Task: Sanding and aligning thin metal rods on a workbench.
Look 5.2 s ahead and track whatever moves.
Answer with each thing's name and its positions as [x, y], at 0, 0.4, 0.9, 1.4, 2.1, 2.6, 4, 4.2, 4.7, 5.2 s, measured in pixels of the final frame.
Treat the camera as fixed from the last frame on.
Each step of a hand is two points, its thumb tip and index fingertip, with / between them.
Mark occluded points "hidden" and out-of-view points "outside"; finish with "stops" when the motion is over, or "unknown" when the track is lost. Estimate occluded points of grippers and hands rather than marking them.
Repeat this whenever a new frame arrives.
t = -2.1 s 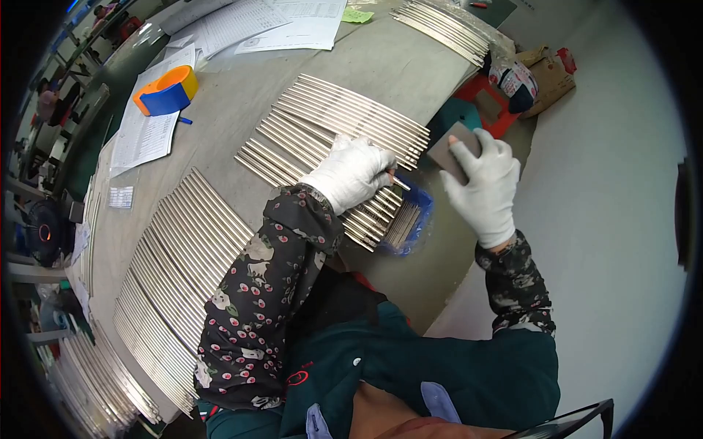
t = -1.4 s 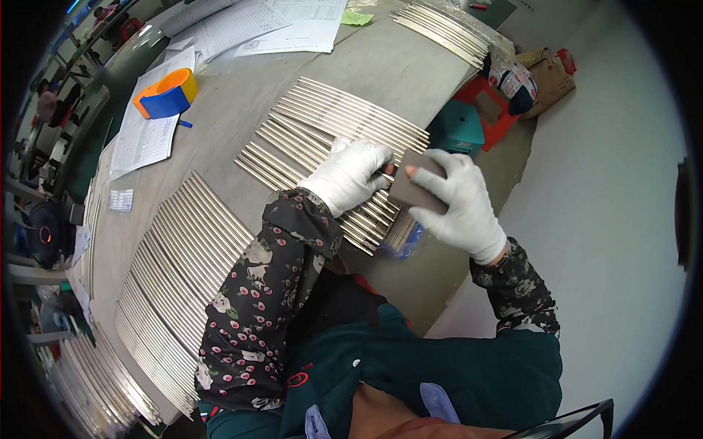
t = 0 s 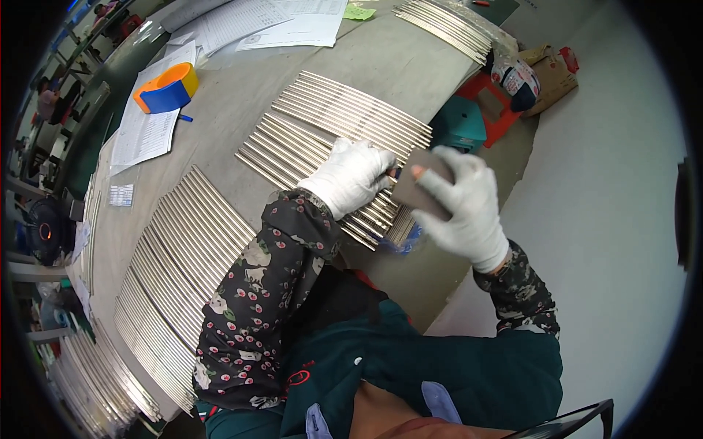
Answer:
brown sanding block: [423, 184] [452, 149] [451, 163] [413, 201] [448, 170] [421, 195] [430, 190] [437, 171] [424, 188] [449, 163]
left hand: [385, 180]/[383, 172] [388, 181]/[384, 174] [382, 194]/[382, 187] [383, 187]/[384, 180] [376, 197]/[378, 190] [381, 190]/[376, 186] [369, 199]/[374, 192] [371, 196]/[374, 188] [376, 191]/[373, 186] [379, 186]/[377, 178]
right hand: [420, 210]/[418, 171] [447, 173]/[451, 137] [445, 190]/[452, 152] [409, 232]/[404, 193] [442, 198]/[448, 160] [417, 221]/[417, 184] [424, 219]/[429, 179] [431, 196]/[437, 161] [421, 214]/[421, 177] [441, 191]/[450, 152]

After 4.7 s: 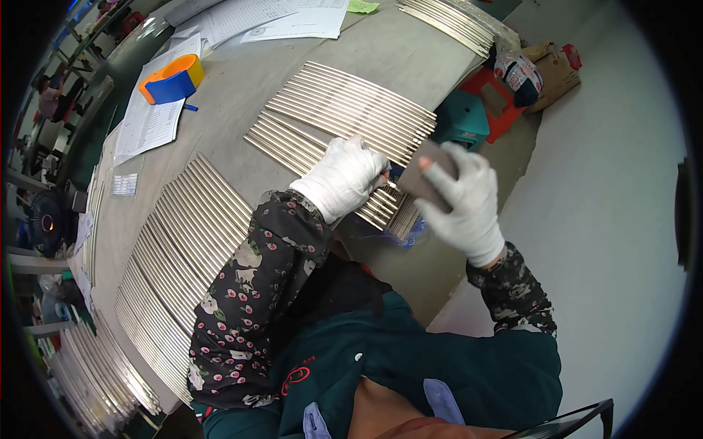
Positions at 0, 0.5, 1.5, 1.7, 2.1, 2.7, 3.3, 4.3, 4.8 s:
brown sanding block: [428, 176] [453, 151] [415, 189] [440, 159] [438, 156] [446, 167] [433, 175] [458, 156] [443, 174]
left hand: [380, 180]/[377, 175] [384, 175]/[382, 167] [383, 184]/[377, 179] [382, 184]/[378, 180] [376, 183]/[373, 177] [375, 203]/[376, 192] [377, 190]/[374, 186] [375, 178]/[375, 165] [372, 199]/[373, 189]
right hand: [426, 202]/[425, 165] [445, 179]/[454, 140] [420, 204]/[420, 167] [436, 182]/[442, 143] [429, 199]/[425, 159] [440, 196]/[445, 156] [426, 200]/[430, 164] [447, 184]/[455, 146] [437, 202]/[443, 162]

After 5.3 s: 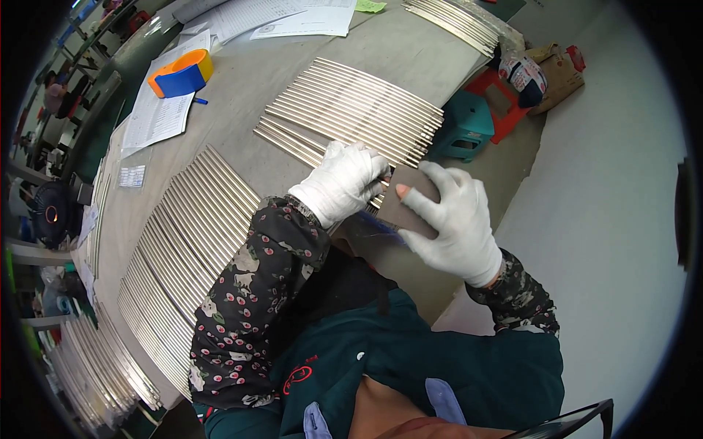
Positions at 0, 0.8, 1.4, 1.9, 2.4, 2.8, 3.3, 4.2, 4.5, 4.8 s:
brown sanding block: [409, 202] [413, 192] [455, 158] [432, 183] [441, 162] [418, 188] [455, 161] [410, 189] [423, 177] [440, 162]
left hand: [379, 189]/[379, 180] [382, 185]/[378, 176] [377, 202]/[382, 191] [376, 198]/[377, 189] [377, 195]/[377, 187] [376, 190]/[377, 183] [370, 203]/[378, 189] [367, 193]/[369, 185] stops
right hand: [417, 218]/[415, 178] [423, 203]/[420, 164] [450, 183]/[456, 145] [427, 215]/[430, 173] [427, 202]/[429, 163] [425, 204]/[426, 164] [447, 187]/[455, 149] [410, 217]/[408, 176] [422, 205]/[422, 167] [426, 200]/[429, 162]

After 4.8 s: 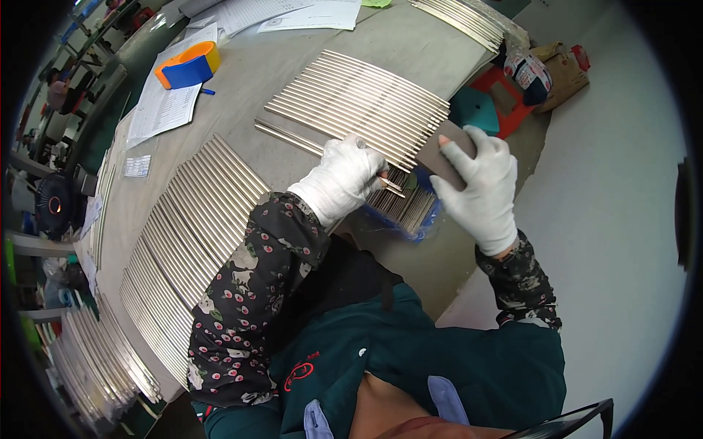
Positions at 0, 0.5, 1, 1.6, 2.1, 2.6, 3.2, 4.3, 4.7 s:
brown sanding block: [446, 155] [453, 160] [440, 178] [428, 175] [452, 146] [441, 67] [433, 50] stops
row of thin metal rods: [359, 110] [359, 110] [359, 110] [359, 110] [359, 110] [359, 110] [351, 117] [332, 137] [342, 133]
left hand: [376, 183]/[376, 177] [380, 186]/[384, 171] [376, 187]/[381, 174] [377, 185]/[377, 174] [378, 180]/[376, 171] [359, 184]/[370, 168] [307, 148]/[313, 131] [347, 242]/[337, 173] [363, 226]/[354, 171]
right hand: [431, 193]/[435, 154] [446, 189]/[453, 148] [431, 212]/[434, 170] [429, 196]/[430, 157] [438, 180]/[440, 140] [433, 90]/[448, 61] [384, 83]/[395, 81] [375, 175]/[358, 124] [406, 184]/[398, 171]

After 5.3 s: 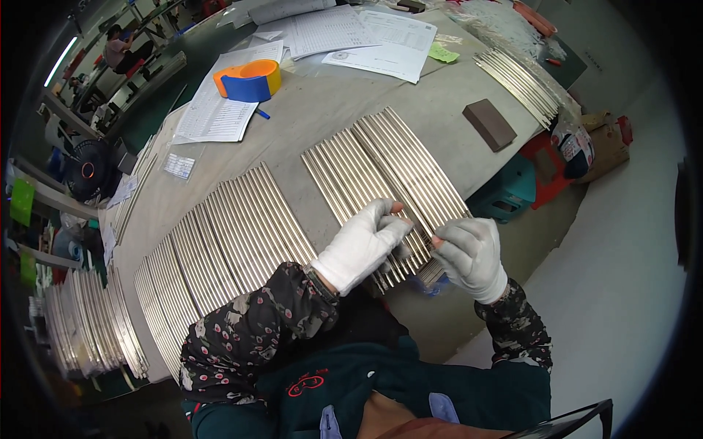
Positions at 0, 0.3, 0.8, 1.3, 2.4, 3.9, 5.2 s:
row of thin metal rods: [387, 194] [383, 194] [385, 193] [382, 193] [370, 194] stops
small bunch of metal rods: [390, 206] [383, 203] [387, 201] [387, 204] [390, 201] [316, 255] [323, 260]
left hand: [409, 221]/[405, 214] [397, 206]/[399, 205] [402, 203]/[401, 203] [399, 208]/[397, 205] [407, 211]/[397, 206] [337, 249]/[332, 262] [342, 255]/[341, 261]
right hand: [433, 255]/[435, 243] [437, 254]/[432, 237] [436, 251]/[440, 238] [446, 238]/[440, 227] [468, 221]/[463, 206] [398, 284]/[391, 278] [392, 276]/[393, 278]

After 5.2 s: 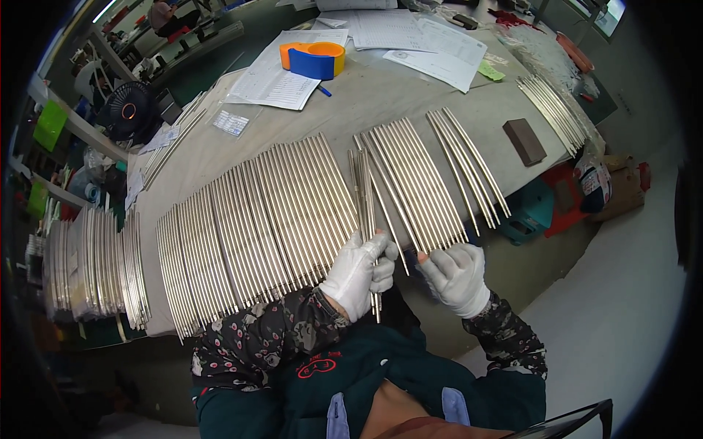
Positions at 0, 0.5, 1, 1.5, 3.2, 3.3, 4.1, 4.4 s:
small bunch of metal rods: [369, 230] [330, 235] [147, 257] [150, 265] [151, 239] stops
left hand: [384, 231]/[381, 238] [366, 236]/[367, 241] [159, 269]/[149, 263] [168, 277]/[147, 265] [409, 266]/[421, 205] [410, 266]/[422, 205] [396, 264]/[404, 199] [390, 269]/[393, 200]
right hand: [424, 261]/[425, 262] [400, 309]/[394, 301] [423, 266]/[403, 258] [415, 265]/[391, 256] [430, 280]/[428, 208] [431, 286]/[427, 213] [435, 255]/[443, 189] [421, 263]/[416, 203]

